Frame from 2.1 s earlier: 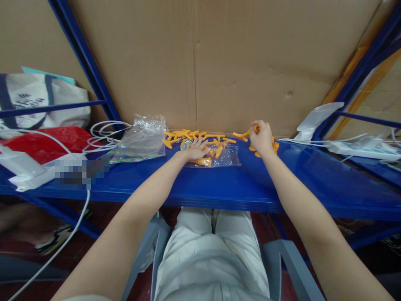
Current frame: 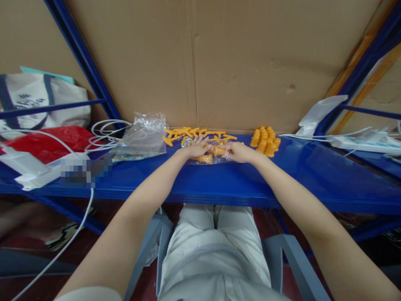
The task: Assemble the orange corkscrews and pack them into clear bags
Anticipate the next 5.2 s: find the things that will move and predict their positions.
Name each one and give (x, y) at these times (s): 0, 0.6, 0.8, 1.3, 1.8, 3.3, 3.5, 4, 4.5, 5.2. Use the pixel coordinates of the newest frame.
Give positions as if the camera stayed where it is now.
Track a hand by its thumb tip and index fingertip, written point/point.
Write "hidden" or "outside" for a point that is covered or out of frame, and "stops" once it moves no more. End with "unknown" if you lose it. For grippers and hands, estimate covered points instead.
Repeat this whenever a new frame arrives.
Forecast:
assembled orange corkscrew: (222, 150) (220, 151) (218, 151) (217, 153) (216, 154) (214, 152) (211, 153) hidden hidden hidden
left hand: (211, 144)/(208, 137) (213, 143)/(210, 137) (216, 142)/(211, 136) (217, 147)/(210, 137) (216, 146)/(210, 138) (214, 140)/(215, 142) (201, 137)/(196, 137) (200, 139)/(192, 139) (200, 139)/(194, 144) (202, 141)/(196, 143)
right hand: (224, 154)/(215, 153) (219, 155)/(214, 154) (219, 155)/(213, 154) (224, 155)/(227, 154) (224, 154)/(225, 150) (220, 150)/(226, 148) (220, 149)/(225, 147) (216, 152)/(220, 152) (221, 148)/(224, 147) (229, 142)/(230, 145)

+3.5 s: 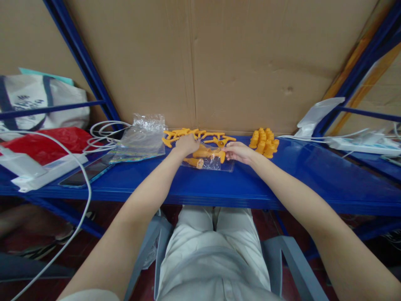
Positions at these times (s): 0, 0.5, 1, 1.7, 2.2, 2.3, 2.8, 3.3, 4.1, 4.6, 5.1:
clear plastic bag with colorful header: (206, 158) (205, 158) (209, 154) stops
assembled orange corkscrew: (226, 140) (226, 140) (226, 140) (226, 140) (230, 138) (228, 138) (227, 140) (243, 133) (233, 148) (225, 149) (222, 149)
right hand: (219, 150)/(224, 148) (215, 153)/(219, 154) (220, 149)/(223, 149) (228, 144)/(229, 146) (235, 139)/(232, 136) (231, 138)/(228, 136) (231, 143)/(226, 142) (249, 137)/(244, 136) (238, 152)/(236, 151) (231, 151)/(230, 151) (225, 151)/(227, 153)

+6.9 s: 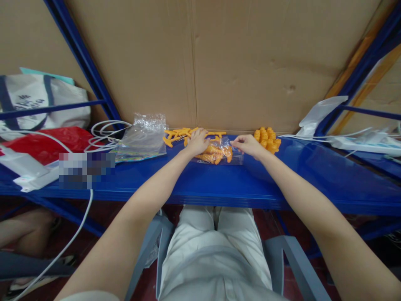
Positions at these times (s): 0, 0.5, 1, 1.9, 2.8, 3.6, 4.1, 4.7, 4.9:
clear plastic bag with colorful header: (212, 153) (212, 154) (212, 153) (209, 153) (209, 154) (209, 153) (214, 156) (217, 159) (216, 162)
right hand: (225, 143)/(232, 147) (222, 151)/(233, 156) (224, 152)/(233, 154) (220, 153)/(226, 155) (219, 153)/(224, 155) (224, 151)/(228, 151) (238, 142)/(237, 145) (236, 142)/(243, 146) (231, 147)/(239, 151)

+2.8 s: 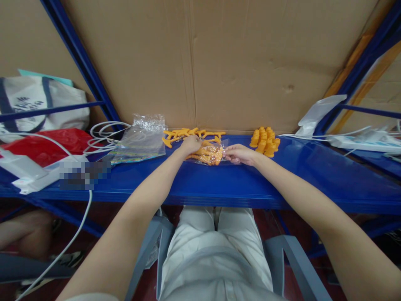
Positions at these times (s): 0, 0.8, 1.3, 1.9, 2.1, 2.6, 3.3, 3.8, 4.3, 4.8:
clear plastic bag with colorful header: (209, 154) (209, 153) (214, 156) (216, 159) (215, 162) (218, 163) (220, 162) (224, 163) stops
left hand: (200, 141)/(201, 143) (199, 138)/(202, 140) (207, 138)/(208, 141) (205, 140)/(206, 144) (203, 140)/(206, 144) (207, 144)/(207, 147) (210, 141)/(209, 141) (209, 141)/(206, 142) (209, 147)/(207, 143) (209, 147)/(208, 141)
right hand: (219, 154)/(224, 155) (223, 151)/(227, 151) (237, 142)/(236, 145) (236, 142)/(242, 146) (231, 147)/(239, 151) (230, 148)/(238, 151) (233, 143)/(233, 143) (235, 144)/(235, 143) (234, 147)/(233, 144) (236, 149)/(237, 146)

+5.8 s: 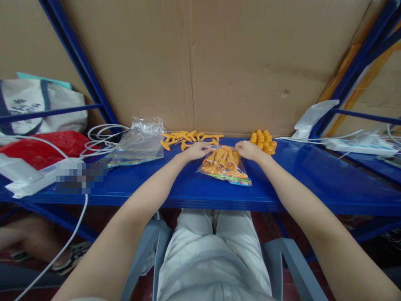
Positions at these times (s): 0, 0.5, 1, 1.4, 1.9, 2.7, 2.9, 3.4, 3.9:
clear plastic bag with colorful header: (224, 165) (224, 165) (222, 165) (216, 165) (207, 164) stops
left hand: (210, 151)/(212, 153) (215, 150)/(216, 152) (218, 149)/(221, 151) (218, 148)/(221, 150) (216, 144)/(217, 146) (217, 150)/(219, 151) (217, 149)/(219, 153) (215, 143)/(214, 152) (217, 141)/(214, 152)
right hand: (238, 148)/(235, 154) (229, 148)/(230, 148) (229, 149)/(224, 148) (224, 150)/(218, 150) (217, 152)/(217, 158) (223, 146)/(227, 149) (221, 147)/(222, 152) (221, 145)/(218, 150) (218, 154)/(218, 151)

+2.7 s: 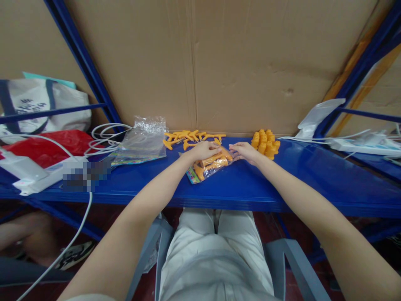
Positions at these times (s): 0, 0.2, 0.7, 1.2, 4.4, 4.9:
clear plastic bag with colorful header: (209, 164) (210, 164) (210, 163) (211, 165) (329, 153) (328, 153)
left hand: (220, 150)/(221, 150) (220, 148)/(221, 152) (218, 143)/(217, 152) (220, 140)/(217, 152) (206, 152)/(206, 147) (206, 152)/(204, 146)
right hand: (226, 145)/(229, 148) (224, 146)/(225, 151) (224, 145)/(221, 149) (221, 153)/(220, 151) (306, 144)/(317, 144) (301, 147)/(311, 145)

